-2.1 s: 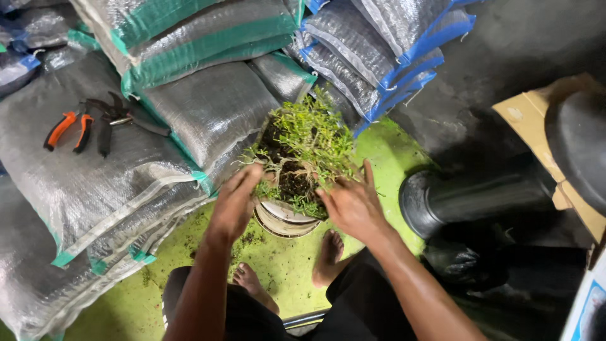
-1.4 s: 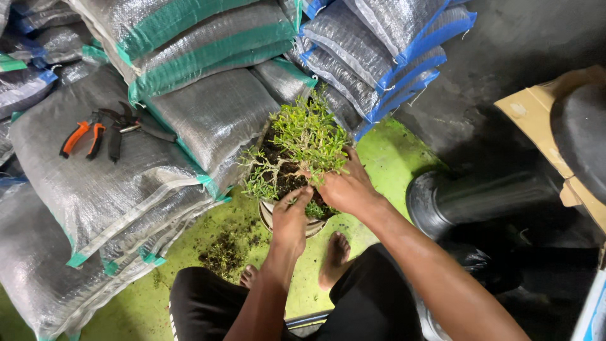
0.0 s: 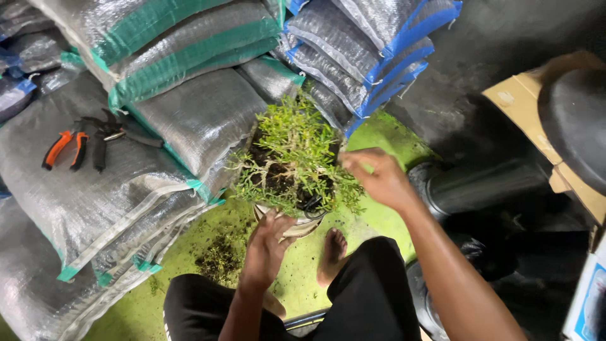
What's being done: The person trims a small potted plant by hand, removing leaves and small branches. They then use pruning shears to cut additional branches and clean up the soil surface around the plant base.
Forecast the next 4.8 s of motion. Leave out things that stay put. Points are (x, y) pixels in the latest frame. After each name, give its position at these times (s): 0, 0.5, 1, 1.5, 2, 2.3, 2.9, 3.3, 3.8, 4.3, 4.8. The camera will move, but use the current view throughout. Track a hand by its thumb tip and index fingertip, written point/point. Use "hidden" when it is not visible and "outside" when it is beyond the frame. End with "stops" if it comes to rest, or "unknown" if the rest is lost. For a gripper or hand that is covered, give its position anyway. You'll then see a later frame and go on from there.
small potted bonsai tree: (294, 166) (292, 166) (287, 168) (292, 155) (291, 153) stops
left hand: (266, 223)/(279, 210) (289, 223)/(283, 221) (261, 220)/(268, 217) (233, 205)/(239, 201) (272, 187)/(263, 202) (275, 183)/(269, 194) (279, 179)/(274, 185) (281, 176)/(276, 184) (282, 174)/(275, 182) (281, 176)/(275, 179) (287, 167)/(281, 172)
right hand: (349, 164)/(341, 163) (346, 143)/(353, 125) (343, 153)/(349, 161) (332, 197)/(348, 208) (294, 179)/(293, 166) (288, 172)/(277, 160) (287, 174)/(273, 158) (287, 176)/(274, 161) (287, 176)/(277, 160) (289, 175)/(285, 165) (286, 174)/(280, 170)

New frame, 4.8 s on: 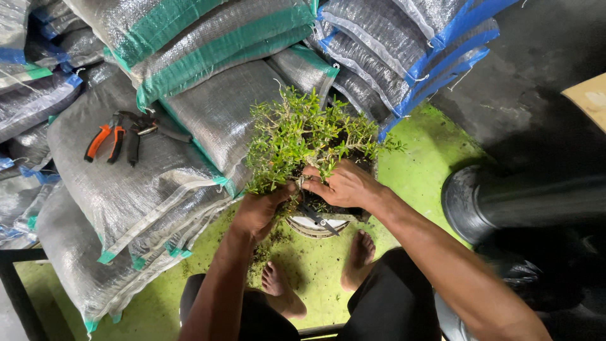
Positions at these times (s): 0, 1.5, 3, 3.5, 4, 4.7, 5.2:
left hand: (310, 177)/(303, 180) (252, 178)/(253, 179) (299, 188)/(293, 184) (303, 188)/(294, 187) (290, 186)/(286, 177) (297, 205)/(280, 174) (290, 218)/(276, 182)
right hand: (309, 182)/(304, 176) (324, 184)/(317, 171) (319, 167)/(316, 155) (314, 176)/(319, 158) (381, 253)/(382, 249) (382, 253)/(381, 253) (361, 238)/(363, 212)

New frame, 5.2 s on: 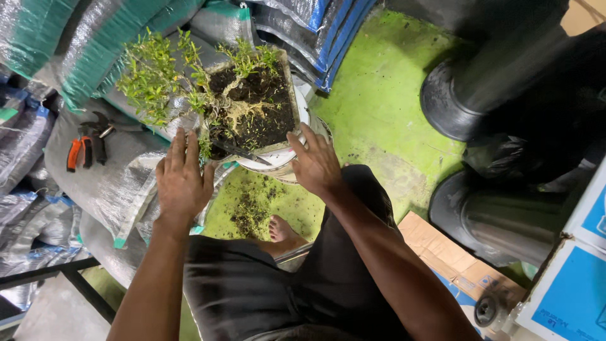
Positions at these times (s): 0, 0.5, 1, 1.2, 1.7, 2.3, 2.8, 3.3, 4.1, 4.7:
small potted bonsai tree: (230, 99) (232, 101) (233, 103) (238, 96) (234, 97) (242, 98) (243, 100) (246, 97) (244, 98) (242, 94)
left hand: (214, 161)/(193, 134) (208, 176)/(181, 140) (200, 180)/(163, 146) (198, 194)/(167, 165) (224, 178)/(199, 152) (231, 148)/(207, 128) (229, 151)/(213, 118) (227, 148)/(211, 113) (160, 128)/(162, 143) (203, 111)/(214, 121)
right hand: (296, 162)/(290, 137) (293, 159)/(289, 140) (260, 195)/(262, 164) (256, 181)/(260, 164) (309, 139)/(304, 115) (265, 203)/(266, 167) (288, 164)/(289, 134) (308, 146)/(308, 113) (303, 161)/(303, 126) (246, 131)/(231, 105)

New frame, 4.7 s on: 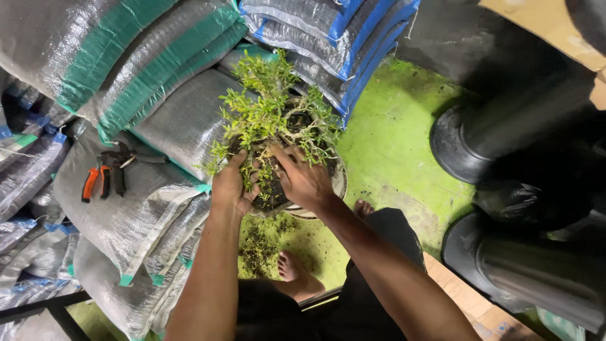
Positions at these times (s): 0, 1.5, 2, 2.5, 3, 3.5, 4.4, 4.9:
left hand: (242, 153)/(250, 163) (246, 151)/(243, 164) (243, 153)/(239, 168) (245, 157)/(249, 179) (247, 155)/(251, 180) (246, 156)/(251, 176) (246, 158)/(251, 174) (227, 145)/(240, 163)
right hand: (281, 173)/(269, 148) (281, 171)/(270, 156) (283, 171)/(274, 157) (283, 164)/(265, 145) (285, 177)/(272, 154) (276, 171)/(279, 166) (279, 172)/(287, 173) (278, 170)/(259, 152)

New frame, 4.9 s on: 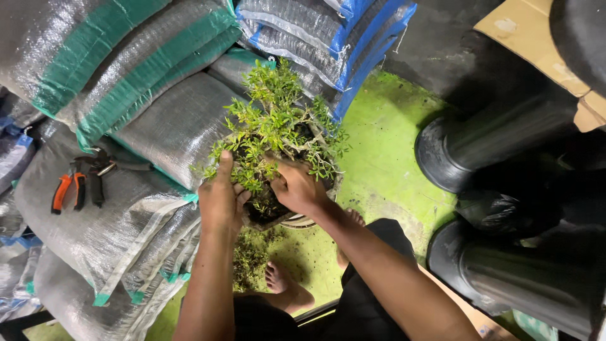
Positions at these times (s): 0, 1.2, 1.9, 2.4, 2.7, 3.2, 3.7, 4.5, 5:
left hand: (227, 154)/(238, 172) (250, 169)/(253, 172) (244, 170)/(244, 182) (242, 169)/(242, 185) (243, 170)/(246, 186) (249, 162)/(254, 181) (246, 159)/(249, 175) (245, 164)/(252, 176) (239, 175)/(239, 187)
right hand: (279, 181)/(260, 162) (297, 204)/(290, 189) (275, 170)/(273, 165) (265, 151)/(263, 159) (271, 151)/(273, 163) (270, 151)/(275, 159) (271, 152)/(275, 161) (268, 151)/(266, 159) (274, 166)/(297, 157)

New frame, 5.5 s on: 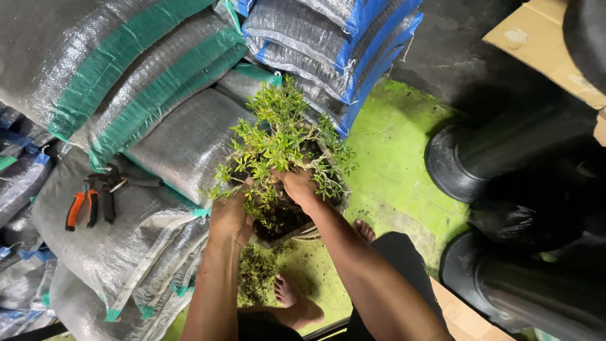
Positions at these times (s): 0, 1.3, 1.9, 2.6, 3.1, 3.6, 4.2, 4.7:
left hand: (250, 182)/(252, 194) (244, 186)/(251, 204) (245, 183)/(252, 195) (243, 185)/(251, 193) (245, 185)/(250, 192) (246, 195)/(255, 203) (226, 225)/(248, 223) (241, 276)/(248, 269)
right hand: (272, 172)/(295, 172) (276, 193)/(273, 174) (280, 191)/(274, 173) (279, 189)/(274, 172) (276, 180)/(274, 172) (272, 180)/(275, 171) (335, 192)/(337, 195) (334, 202)/(350, 223)

